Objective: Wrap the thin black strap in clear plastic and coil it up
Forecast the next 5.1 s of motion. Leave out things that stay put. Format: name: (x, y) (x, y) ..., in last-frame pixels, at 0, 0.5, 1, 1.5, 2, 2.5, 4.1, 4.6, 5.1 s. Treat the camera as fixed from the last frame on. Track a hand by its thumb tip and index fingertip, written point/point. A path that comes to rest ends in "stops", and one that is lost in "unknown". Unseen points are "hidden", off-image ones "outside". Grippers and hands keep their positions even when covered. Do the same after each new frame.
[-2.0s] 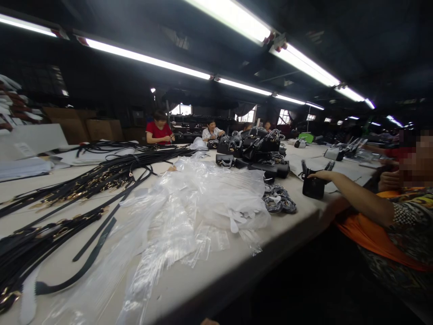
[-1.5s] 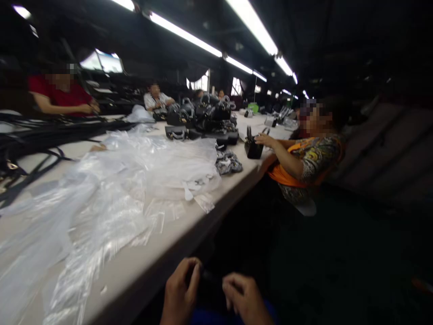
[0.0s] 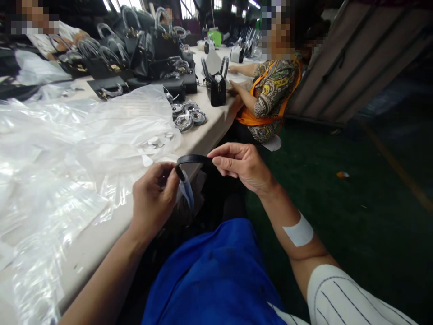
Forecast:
thin black strap: (185, 177) (185, 172) hidden (134, 138) (165, 103) (141, 119) (149, 121) (134, 134) (129, 142)
clear plastic sleeve: (186, 194) (186, 185) hidden (138, 132) (165, 103) (147, 119) (147, 121) (136, 134) (131, 142)

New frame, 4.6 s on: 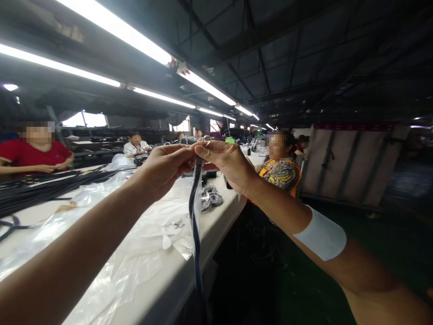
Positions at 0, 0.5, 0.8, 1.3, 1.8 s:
thin black strap: (196, 242) (194, 247) (189, 249) (180, 250) (179, 258)
clear plastic sleeve: (197, 242) (195, 247) (191, 249) (181, 250) (179, 258)
left hand: (200, 150)/(198, 155) (207, 172)/(203, 157) (206, 170)/(197, 160) (195, 173)/(183, 155) (195, 193)/(183, 163)
right hand: (194, 147)/(193, 148) (194, 149)/(192, 148) (191, 154)/(191, 151) (195, 164)/(196, 157) (196, 175)/(199, 181)

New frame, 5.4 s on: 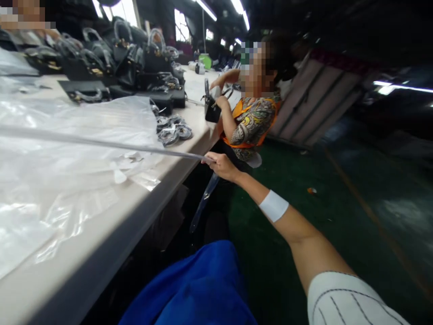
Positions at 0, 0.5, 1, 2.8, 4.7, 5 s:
thin black strap: (162, 152) (152, 212) hidden outside (76, 263) (102, 245)
clear plastic sleeve: (162, 152) (152, 212) hidden outside (76, 263) (102, 245)
right hand: (203, 162)/(204, 166) (240, 210)/(237, 210) unknown

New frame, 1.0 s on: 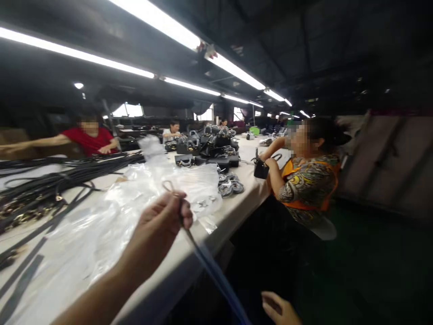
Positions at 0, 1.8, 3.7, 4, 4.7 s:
thin black strap: hidden (127, 273) (177, 265) (173, 270) hidden
clear plastic sleeve: hidden (127, 273) (177, 265) (173, 270) hidden

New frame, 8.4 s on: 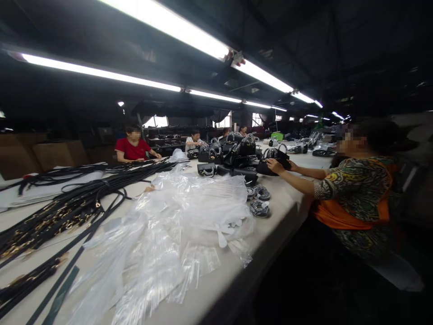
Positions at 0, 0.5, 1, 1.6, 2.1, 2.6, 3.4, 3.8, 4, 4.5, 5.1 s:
thin black strap: hidden hidden (214, 299) (223, 309) outside outside (232, 302) (230, 301) outside outside outside
clear plastic sleeve: hidden hidden (214, 299) (223, 309) outside outside (234, 306) (231, 306) (237, 324) outside outside
right hand: (247, 258)/(238, 264) (236, 237)/(226, 221) outside outside outside outside/(233, 305) outside outside outside outside (254, 319)/(238, 307)

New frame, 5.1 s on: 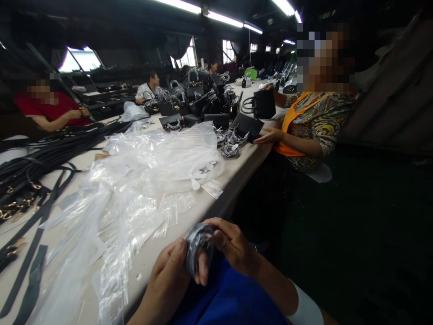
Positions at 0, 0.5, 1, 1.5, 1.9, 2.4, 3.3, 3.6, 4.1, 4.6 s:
thin black strap: (199, 242) (177, 219) (191, 226) (204, 259) (209, 266) (181, 218) (178, 222) (178, 227) (183, 242) (184, 257)
clear plastic sleeve: (199, 242) (177, 219) (191, 226) (204, 259) (209, 266) (181, 218) (178, 222) (178, 227) (185, 245) (187, 256)
left hand: (184, 239)/(204, 264) (179, 216)/(184, 204) (194, 240)/(199, 230) (208, 275)/(214, 266) (205, 259)/(214, 279) (166, 221)/(189, 224) (184, 234)/(189, 219) (185, 239)/(189, 236) (183, 261)/(190, 246) (188, 278)/(192, 251)
right hand: (214, 233)/(203, 229) (192, 266)/(190, 265) (198, 262)/(205, 262) (206, 260)/(206, 254) (206, 241)/(218, 247) (193, 234)/(187, 229) (184, 245)/(177, 268) (188, 269)/(179, 275) (199, 255)/(188, 280) (204, 244)/(190, 258)

